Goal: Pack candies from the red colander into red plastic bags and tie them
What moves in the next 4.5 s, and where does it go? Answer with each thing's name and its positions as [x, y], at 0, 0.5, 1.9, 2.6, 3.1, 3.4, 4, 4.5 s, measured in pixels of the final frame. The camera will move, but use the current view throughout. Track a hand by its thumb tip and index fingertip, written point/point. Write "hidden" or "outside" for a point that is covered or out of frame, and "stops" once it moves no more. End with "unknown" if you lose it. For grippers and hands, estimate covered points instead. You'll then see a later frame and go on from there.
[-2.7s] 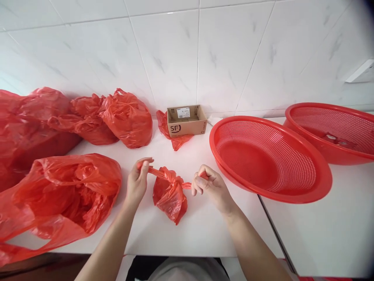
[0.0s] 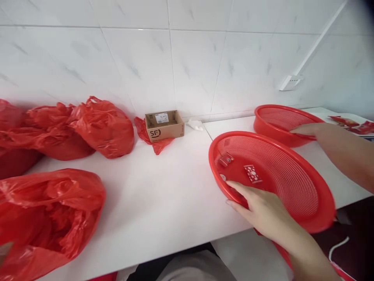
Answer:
small red plastic bag: hidden hidden [167, 175] [171, 212] [177, 218] [165, 215] [154, 206] [168, 210]
red plastic colander: [270, 180] [245, 158] stops
right hand: [231, 196]/[225, 178] [172, 202]/[166, 193] [188, 168]/[185, 158] [178, 189]/[172, 175] [177, 192]/[172, 181] [182, 182]/[180, 174] [188, 211]/[179, 189] [195, 218]/[180, 196]

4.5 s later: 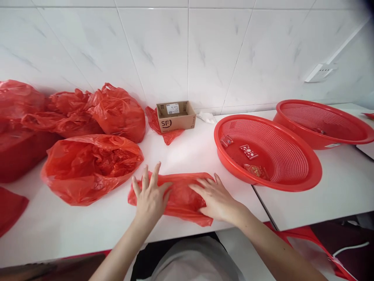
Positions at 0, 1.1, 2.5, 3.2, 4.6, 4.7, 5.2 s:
small red plastic bag: [178, 197] [197, 198] [202, 196] stops
red and gold candy packet: [255, 170] [244, 156] [208, 187] stops
small red candy with white lettering: hidden hidden [234, 153] [181, 187] stops
red candy with round white emblem: hidden hidden hidden [226, 142] [186, 203] stops
left hand: [165, 188]/[168, 187] [172, 200]/[169, 181] [167, 202]/[167, 187] [169, 205]/[171, 193] [165, 205]/[160, 189] [166, 205]/[161, 189] [166, 208]/[162, 193]
right hand: [204, 207]/[190, 186] [243, 170]/[234, 153] [238, 151]/[233, 149] [224, 141]/[221, 139] [223, 138]/[217, 134] [229, 137]/[224, 130] [235, 153]/[230, 140]

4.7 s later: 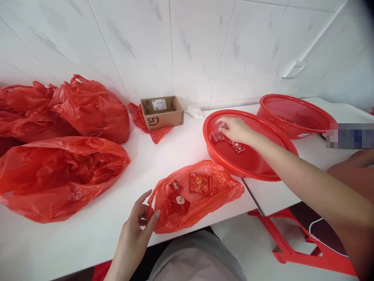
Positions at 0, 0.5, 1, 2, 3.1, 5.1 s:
small red plastic bag: [194, 196] [194, 197] [195, 198] [192, 197] [193, 199] [136, 203]
red candy packet with black lettering: [217, 137] [217, 137] [232, 155] [181, 192] [181, 192] hidden
red and white patterned candy packet: [237, 146] [237, 146] [237, 146] [237, 146] [194, 173] hidden
left hand: [158, 208]/[152, 192] [158, 212]/[153, 196] [160, 222]/[155, 203] [153, 211]/[153, 197] [152, 208]/[152, 195] unknown
right hand: [219, 132]/[213, 126] [224, 148]/[219, 135] [229, 159]/[224, 150] [233, 137]/[230, 131] [204, 145]/[196, 152] [220, 124]/[206, 108]

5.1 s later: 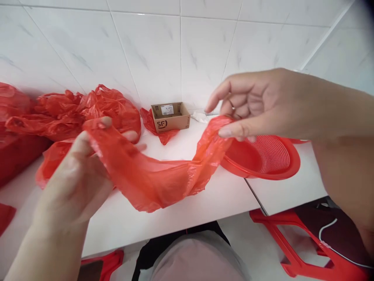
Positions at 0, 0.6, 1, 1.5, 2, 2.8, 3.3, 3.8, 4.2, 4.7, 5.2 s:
small red plastic bag: [161, 180] [167, 188] [159, 182] [174, 182] [164, 189] [169, 185] [178, 185] [183, 186] [185, 188] [186, 190] [187, 194]
right hand: [223, 122]/[213, 111] [162, 145]/[157, 134] [165, 174]/[158, 173] [169, 150]/[159, 148] [190, 153]/[190, 163] [184, 158]/[181, 161] [187, 155]/[185, 159] [195, 152]/[194, 156] [197, 153]/[195, 159] [195, 156]/[193, 162] [188, 165]/[186, 170]

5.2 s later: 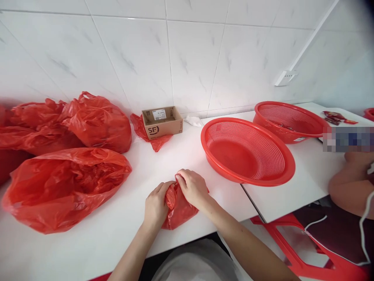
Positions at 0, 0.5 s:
left hand: [166, 196]/[175, 185] [166, 188]/[172, 182]

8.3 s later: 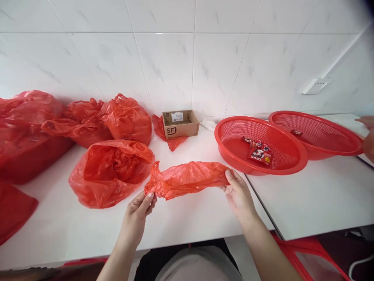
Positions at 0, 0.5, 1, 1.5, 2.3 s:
small red plastic bag: [187, 178] [189, 198] [194, 185] [195, 197] [192, 196]
left hand: [154, 192]/[157, 199] [151, 193]/[155, 183] [164, 202]/[171, 193] [156, 193]/[157, 188] [151, 187]/[154, 182]
right hand: [226, 170]/[218, 169] [232, 185]/[225, 179] [204, 202]/[199, 199] [236, 214]/[225, 194] [226, 208]/[213, 184]

